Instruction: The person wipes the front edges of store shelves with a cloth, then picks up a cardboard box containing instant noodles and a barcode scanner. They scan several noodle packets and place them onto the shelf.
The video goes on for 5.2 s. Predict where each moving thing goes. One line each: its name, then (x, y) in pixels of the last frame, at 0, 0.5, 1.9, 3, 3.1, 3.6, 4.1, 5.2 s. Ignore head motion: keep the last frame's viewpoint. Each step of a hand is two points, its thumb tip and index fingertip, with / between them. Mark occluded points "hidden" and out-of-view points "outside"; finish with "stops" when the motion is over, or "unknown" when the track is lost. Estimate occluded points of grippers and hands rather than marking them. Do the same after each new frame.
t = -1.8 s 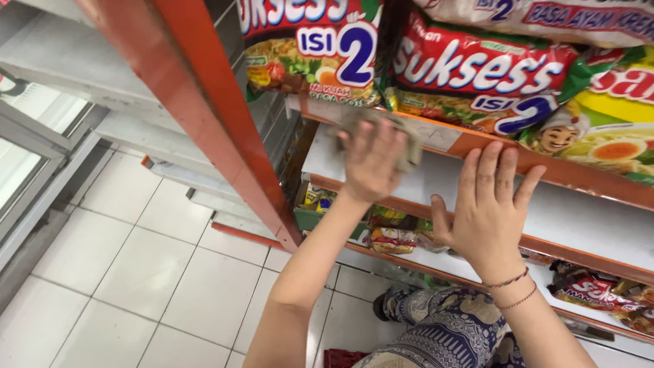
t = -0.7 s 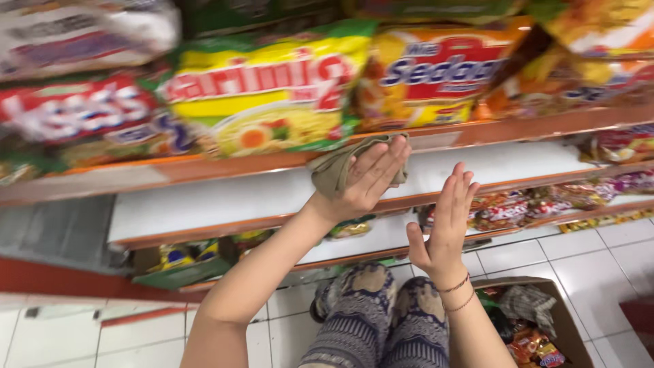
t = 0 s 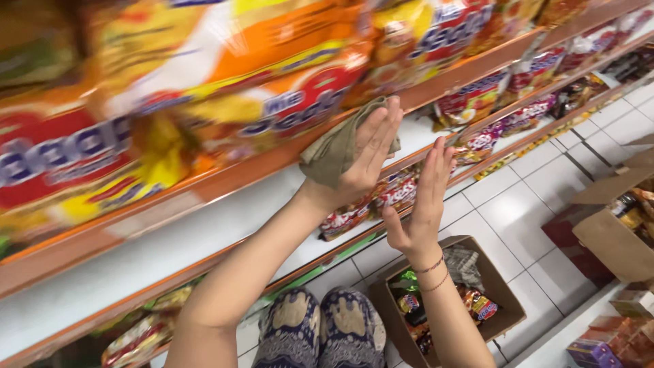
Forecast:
olive green cloth: (339, 145) (432, 120) (484, 95) (401, 199) (445, 179) (396, 158) (489, 121) (268, 184)
left hand: (378, 145)/(394, 109) (464, 114)/(480, 79) (510, 108)/(533, 65) (382, 224)/(392, 147) (399, 215)/(434, 144) (420, 173)/(414, 134) (526, 128)/(520, 94) (275, 193)/(281, 165)
right hand: (386, 201)/(436, 150) (452, 183)/(503, 138) (481, 164)/(530, 123) (423, 134)/(434, 117) (426, 145)/(435, 125) (449, 160)/(442, 134) (499, 154)/(523, 144) (385, 164)/(388, 140)

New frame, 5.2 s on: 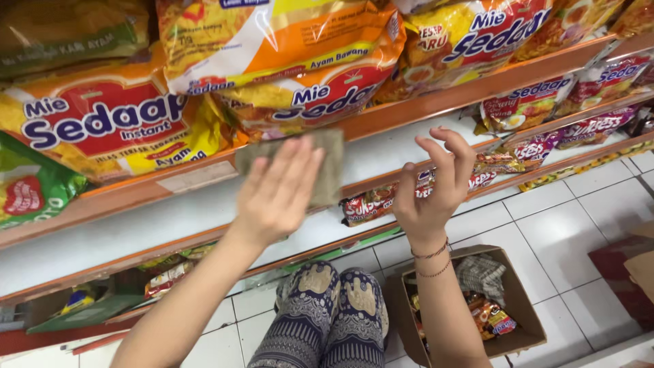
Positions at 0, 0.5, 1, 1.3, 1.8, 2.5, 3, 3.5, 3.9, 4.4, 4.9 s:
olive green cloth: (296, 167) (408, 129) (521, 119) (457, 131) (323, 150) (184, 181) outside outside (79, 270) (79, 273) (191, 245)
left hand: (302, 176)/(312, 150) (438, 140)/(457, 105) (546, 134)/(572, 91) (486, 148)/(512, 108) (342, 160)/(355, 127) (207, 190)/(181, 165) outside outside (103, 276)/(77, 267) (106, 272)/(69, 274) (205, 261)/(184, 242)
right hand: (413, 164)/(420, 140) (469, 181)/(486, 157) (519, 181)/(554, 164) (492, 178)/(530, 149) (374, 189)/(391, 141) (201, 235)/(175, 196) (84, 267)/(29, 238) (87, 270)/(31, 244) (202, 274)/(181, 250) (218, 266)/(209, 242) (208, 266)/(210, 236)

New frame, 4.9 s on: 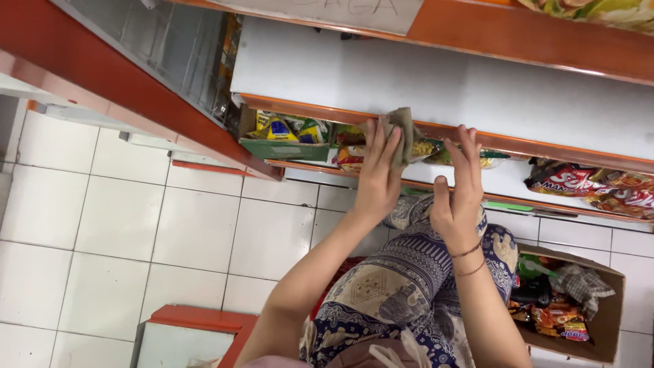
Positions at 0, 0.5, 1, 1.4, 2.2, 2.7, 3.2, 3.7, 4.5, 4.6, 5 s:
olive green cloth: (399, 135) (284, 104) (396, 127) (283, 106) (274, 105) (345, 128) (267, 114) (293, 125) (329, 116) (337, 117) (464, 149)
left hand: (398, 159)/(396, 128) (306, 132)/(293, 104) (399, 148)/(429, 137) (305, 122)/(321, 110) (294, 119)/(299, 96) (358, 148)/(370, 126) (279, 130)/(274, 103) (300, 143)/(304, 118) (333, 134)/(344, 116) (343, 134)/(354, 117) (482, 172)/(510, 158)
right hand: (440, 172)/(445, 141) (468, 177)/(465, 152) (455, 174)/(454, 152) (406, 158)/(409, 127) (376, 170)/(379, 136) (382, 168)/(382, 141) (385, 170)/(382, 139) (382, 171)/(379, 140) (438, 176)/(441, 150) (452, 178)/(457, 154) (493, 188)/(514, 163)

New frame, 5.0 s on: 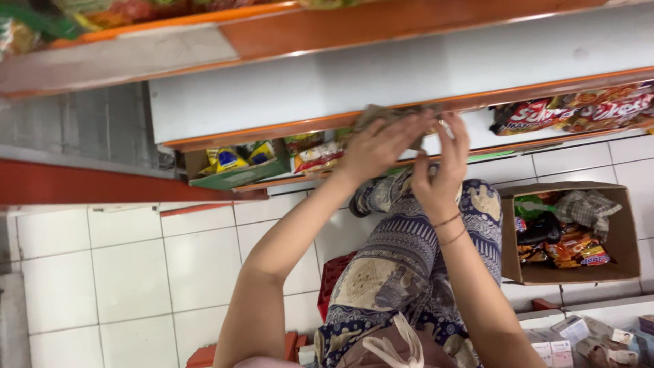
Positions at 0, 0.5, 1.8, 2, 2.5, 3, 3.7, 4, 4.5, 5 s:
olive green cloth: (388, 123) (329, 130) (500, 119) (542, 126) outside (435, 127) (570, 119) (638, 127) (645, 141) outside
left hand: (414, 139)/(431, 118) (344, 135)/(357, 115) (531, 138)/(531, 107) (574, 146)/(573, 115) outside/(643, 100) (439, 145)/(463, 126) (560, 145)/(610, 122) (620, 157)/outside (611, 176)/(628, 153) (649, 168)/outside
right hand: (426, 152)/(433, 122) (452, 126)/(457, 91) (521, 156)/(536, 132) (554, 169)/(571, 148) (609, 180)/(632, 162) (587, 161)/(599, 145) (626, 171)/(649, 154) (652, 186)/outside outside outside

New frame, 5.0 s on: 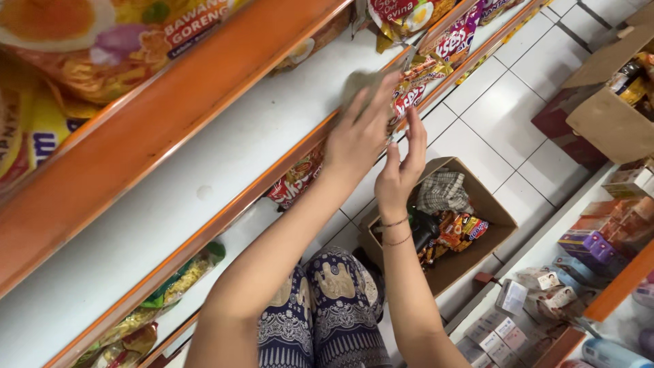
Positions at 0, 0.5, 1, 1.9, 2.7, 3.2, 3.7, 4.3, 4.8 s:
olive green cloth: (366, 92) (311, 152) (197, 222) (106, 266) outside (93, 349) (99, 348) (188, 279) (178, 276)
left hand: (379, 121)/(387, 81) (319, 177)/(326, 139) (223, 223)/(224, 195) (127, 265)/(111, 253) outside (93, 343)/(91, 352) (97, 346)/(90, 350) (172, 290)/(179, 272) (200, 281)/(181, 266)
right hand: (393, 144)/(410, 110) (367, 141)/(378, 109) (286, 166)/(256, 138) (114, 292)/(65, 270) outside/(39, 365) (161, 315)/(132, 306) (172, 307)/(149, 298) (200, 274)/(185, 261) (209, 278)/(194, 268)

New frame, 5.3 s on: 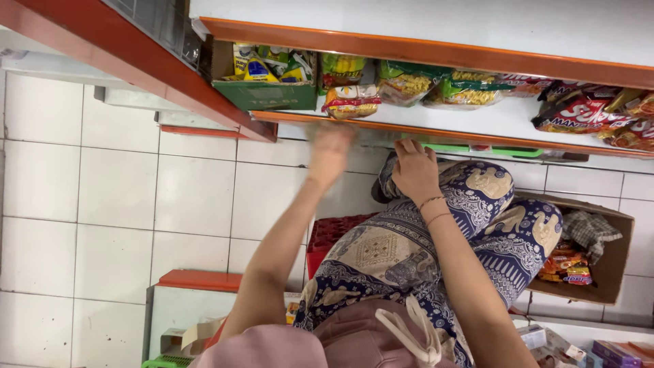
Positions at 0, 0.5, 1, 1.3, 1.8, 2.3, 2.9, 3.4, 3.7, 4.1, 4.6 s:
olive green cloth: (333, 134) (279, 131) (321, 134) (281, 131) (404, 141) (395, 124) (424, 135) (486, 163) (522, 177) (560, 186) (591, 214)
left hand: (345, 143)/(354, 128) (285, 148)/(293, 124) (322, 146)/(332, 126) (291, 147)/(295, 126) (413, 152)/(423, 137) (388, 145)/(413, 132) (415, 159)/(435, 147) (471, 185)/(488, 175) (503, 195)/(518, 186) (538, 204)/(560, 196) (578, 213)/(609, 215)
right hand: (399, 161)/(397, 143) (397, 161)/(398, 144) (361, 160)/(358, 138) (364, 160)/(361, 138) (468, 143)/(465, 124) (492, 154)/(487, 143) (503, 155)/(495, 141) (551, 199)/(545, 185) (567, 225)/(560, 210) (579, 233)/(574, 218) (579, 246)/(583, 243)

